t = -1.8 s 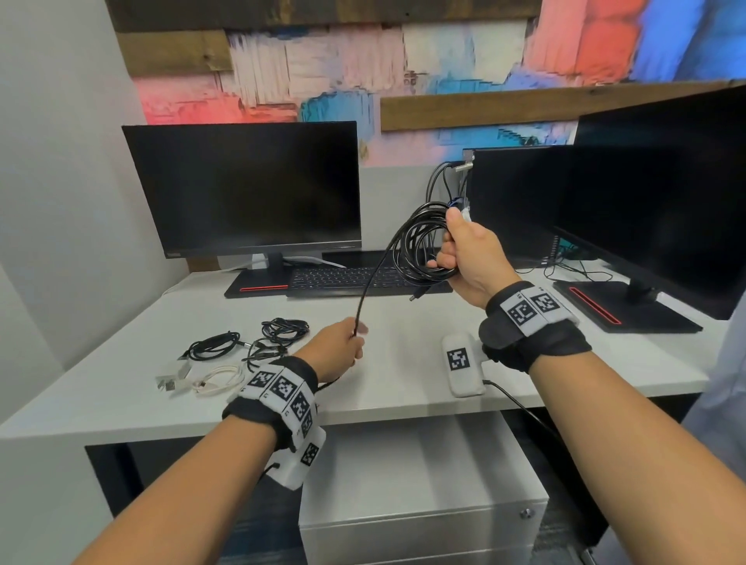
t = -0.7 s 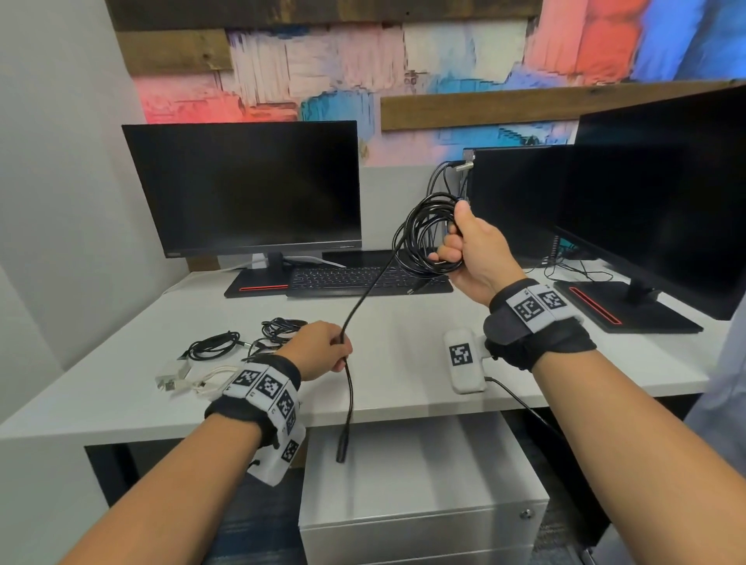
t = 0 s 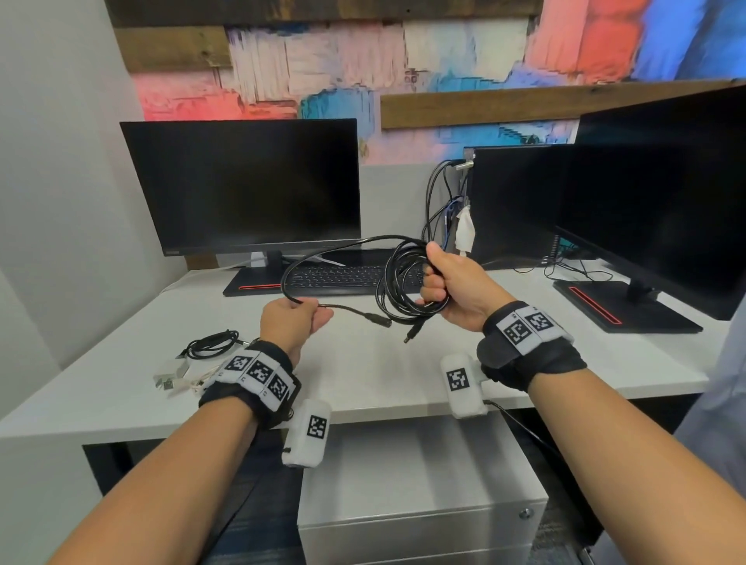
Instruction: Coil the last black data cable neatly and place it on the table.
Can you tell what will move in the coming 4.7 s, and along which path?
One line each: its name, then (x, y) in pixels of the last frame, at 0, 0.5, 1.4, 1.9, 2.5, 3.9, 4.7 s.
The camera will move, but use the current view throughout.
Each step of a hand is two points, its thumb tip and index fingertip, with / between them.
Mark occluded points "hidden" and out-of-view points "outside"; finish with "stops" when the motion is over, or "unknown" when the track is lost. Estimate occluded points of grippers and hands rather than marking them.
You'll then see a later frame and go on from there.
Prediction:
thick black cable: (408, 280) (398, 289) (405, 285) (407, 291) (403, 301) (392, 304) (386, 303)
left hand: (312, 301)/(318, 303) (329, 309)/(329, 309) (363, 260)/(353, 233) (402, 307)/(401, 257) (367, 250)/(372, 243) (389, 289)/(389, 302) (384, 296)/(385, 305)
right hand: (428, 243)/(430, 267) (412, 251)/(416, 277) (420, 251)/(414, 269) (422, 252)/(409, 273) (403, 259)/(399, 284) (392, 264)/(397, 277) (393, 273)/(388, 272)

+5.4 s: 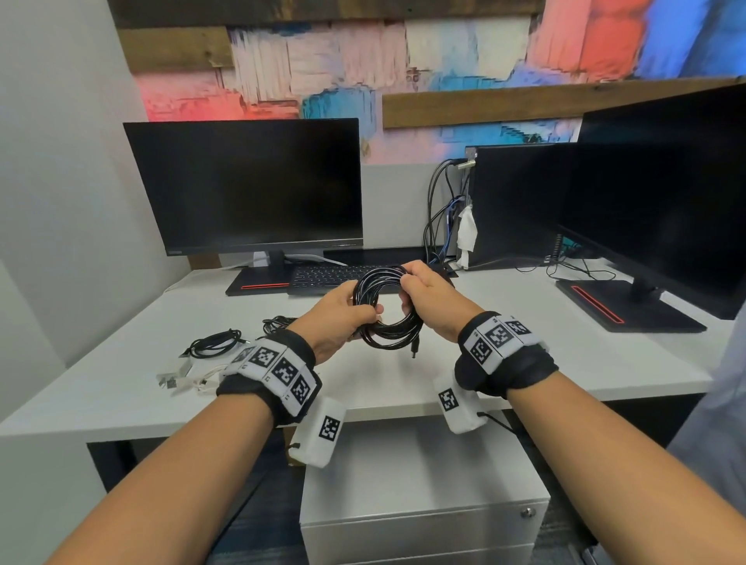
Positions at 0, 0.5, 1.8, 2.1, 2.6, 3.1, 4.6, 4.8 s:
thick black cable: (387, 308) (392, 301) (403, 287) (399, 288) stops
left hand: (378, 315)/(382, 294) (364, 309)/(372, 288) (379, 306)/(373, 308) (373, 302)/(384, 304) (381, 298)/(383, 301) (386, 306)/(382, 301) (367, 293)/(369, 289) (361, 295)/(367, 287)
right hand: (404, 276)/(392, 281) (415, 279)/(391, 265) (414, 268)/(404, 256) (412, 267)/(400, 254) (407, 267)/(397, 264) (418, 272)/(417, 272) stops

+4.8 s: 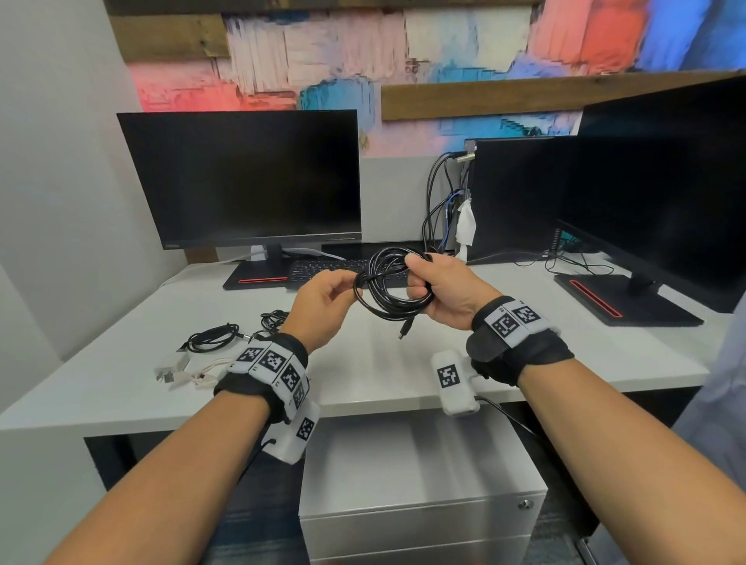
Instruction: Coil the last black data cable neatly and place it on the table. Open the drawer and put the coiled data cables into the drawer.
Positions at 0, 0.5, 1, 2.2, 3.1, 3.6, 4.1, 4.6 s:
thick black cable: (394, 283) (381, 297) (357, 334) (331, 337) stops
white top drawer: (424, 524) (424, 524) (424, 524) (424, 524) (424, 524) (425, 531) (427, 537) outside
left hand: (360, 288)/(367, 281) (339, 309)/(342, 313) (329, 328)/(319, 350) (313, 350)/(311, 329) (334, 501)/(301, 493) (330, 495)/(304, 515) (330, 496)/(312, 526) (332, 521)/(313, 558)
right hand: (406, 257)/(412, 264) (394, 267)/(396, 276) (367, 307)/(363, 313) (358, 336)/(356, 329) (507, 485)/(500, 483) (513, 481)/(537, 486) (512, 478)/(530, 498) (517, 507)/(544, 526)

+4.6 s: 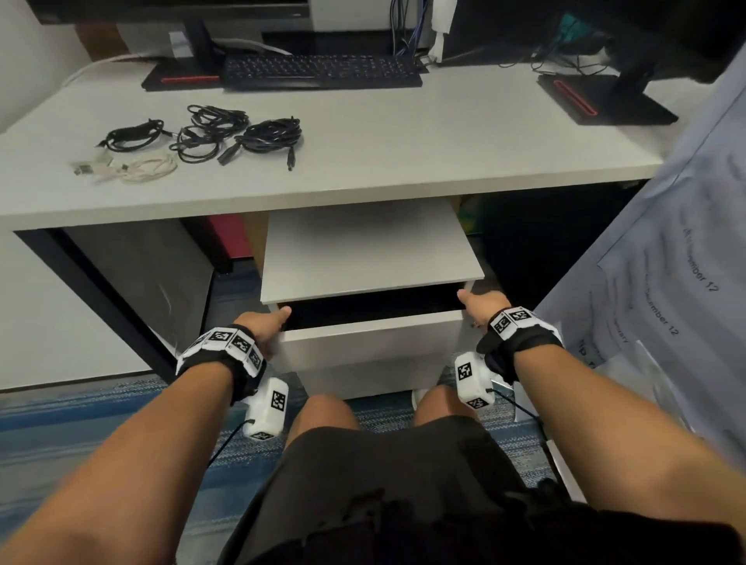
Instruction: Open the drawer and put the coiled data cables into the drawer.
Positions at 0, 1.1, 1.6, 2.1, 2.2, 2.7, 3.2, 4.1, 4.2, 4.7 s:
thick black cable: (270, 135) (270, 135) (266, 139) (299, 156) (301, 159) (327, 190) (323, 259) (323, 336) stops
white top drawer: (373, 341) (380, 352) (380, 352) (380, 352) (380, 352) (380, 352) (362, 357) (372, 379) stops
left hand: (292, 305)/(279, 333) (224, 197)/(201, 196) (222, 191)/(206, 167) (222, 193)/(205, 171) (221, 194)/(203, 173) (261, 261)/(253, 233) (278, 335)/(266, 342) (276, 292)/(264, 276) (279, 296)/(265, 277) (278, 294)/(261, 287)
right hand: (454, 289)/(476, 304) (292, 148)/(311, 167) (290, 133)/(275, 121) (313, 172)/(307, 158) (311, 176)/(309, 159) (333, 224)/(341, 211) (332, 287)/(335, 280) (336, 337)/(334, 325) (340, 335)/(336, 326) (337, 322)/(330, 320)

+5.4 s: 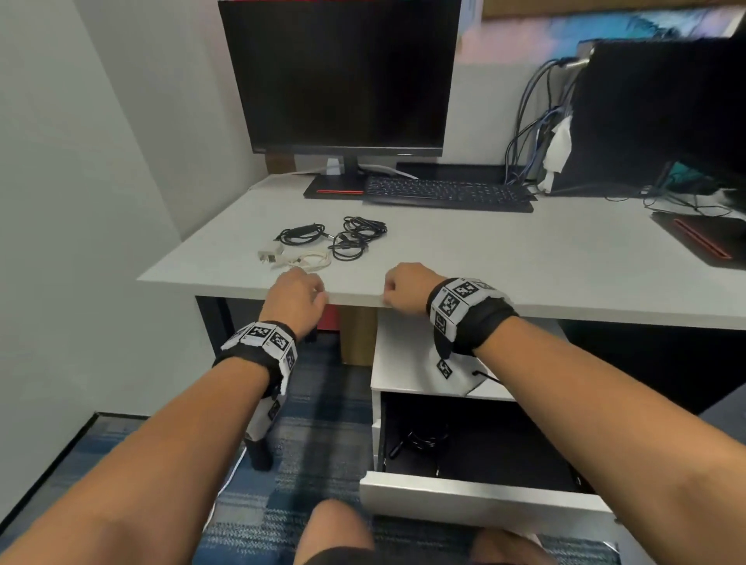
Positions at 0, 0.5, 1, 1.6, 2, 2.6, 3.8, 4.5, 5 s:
white coiled cable: (309, 261) (309, 261) (327, 261) (381, 288) (428, 372) (471, 426) (459, 450) stops
small black coiled cable: (347, 246) (347, 246) (361, 254) (417, 290) (464, 381) (506, 434) (534, 445) stops
left hand: (323, 292)/(320, 291) (324, 268)/(314, 252) (326, 272)/(324, 276) (377, 292)/(375, 287) (425, 373)/(422, 364) (460, 432)/(459, 427) (390, 335)/(393, 332) (312, 264)/(303, 267) (323, 250)/(299, 231)
right hand: (386, 293)/(389, 294) (366, 263)/(360, 240) (373, 262)/(380, 263) (422, 300)/(433, 297) (475, 393)/(486, 393) (527, 436)/(522, 437) (450, 332)/(451, 335) (369, 274)/(378, 261) (369, 258)/(375, 218)

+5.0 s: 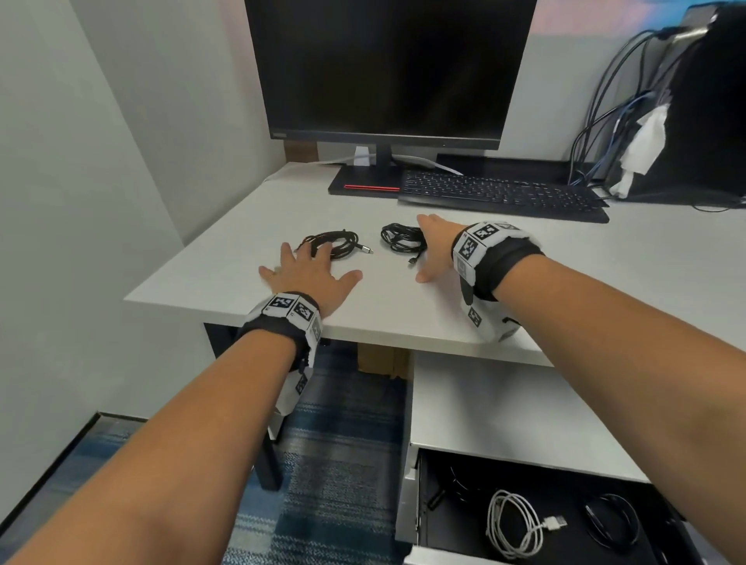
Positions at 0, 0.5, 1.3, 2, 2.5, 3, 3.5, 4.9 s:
white top drawer: (542, 559) (542, 559) (542, 559) (542, 559) (542, 559) (542, 559) (542, 559) outside
thin black bundled cable: (403, 239) (420, 255) (502, 313) (603, 499) (588, 540) (631, 531) hidden hidden
black coiled cable with strap: (333, 243) (359, 264) (438, 299) (528, 399) (507, 474) (541, 501) (542, 507) hidden
left hand: (357, 270)/(327, 243) (349, 266)/(347, 270) (437, 316)/(423, 304) (523, 419)/(506, 399) (500, 489)/(484, 468) (535, 514)/(522, 489) (526, 511)/(522, 494) (525, 564)/(493, 432)
right hand: (414, 281)/(421, 229) (431, 272)/(445, 265) (515, 355)/(537, 339) (623, 529)/(651, 541) (607, 563)/(606, 550) (645, 549)/(663, 553) (592, 517)/(592, 508) outside/(598, 448)

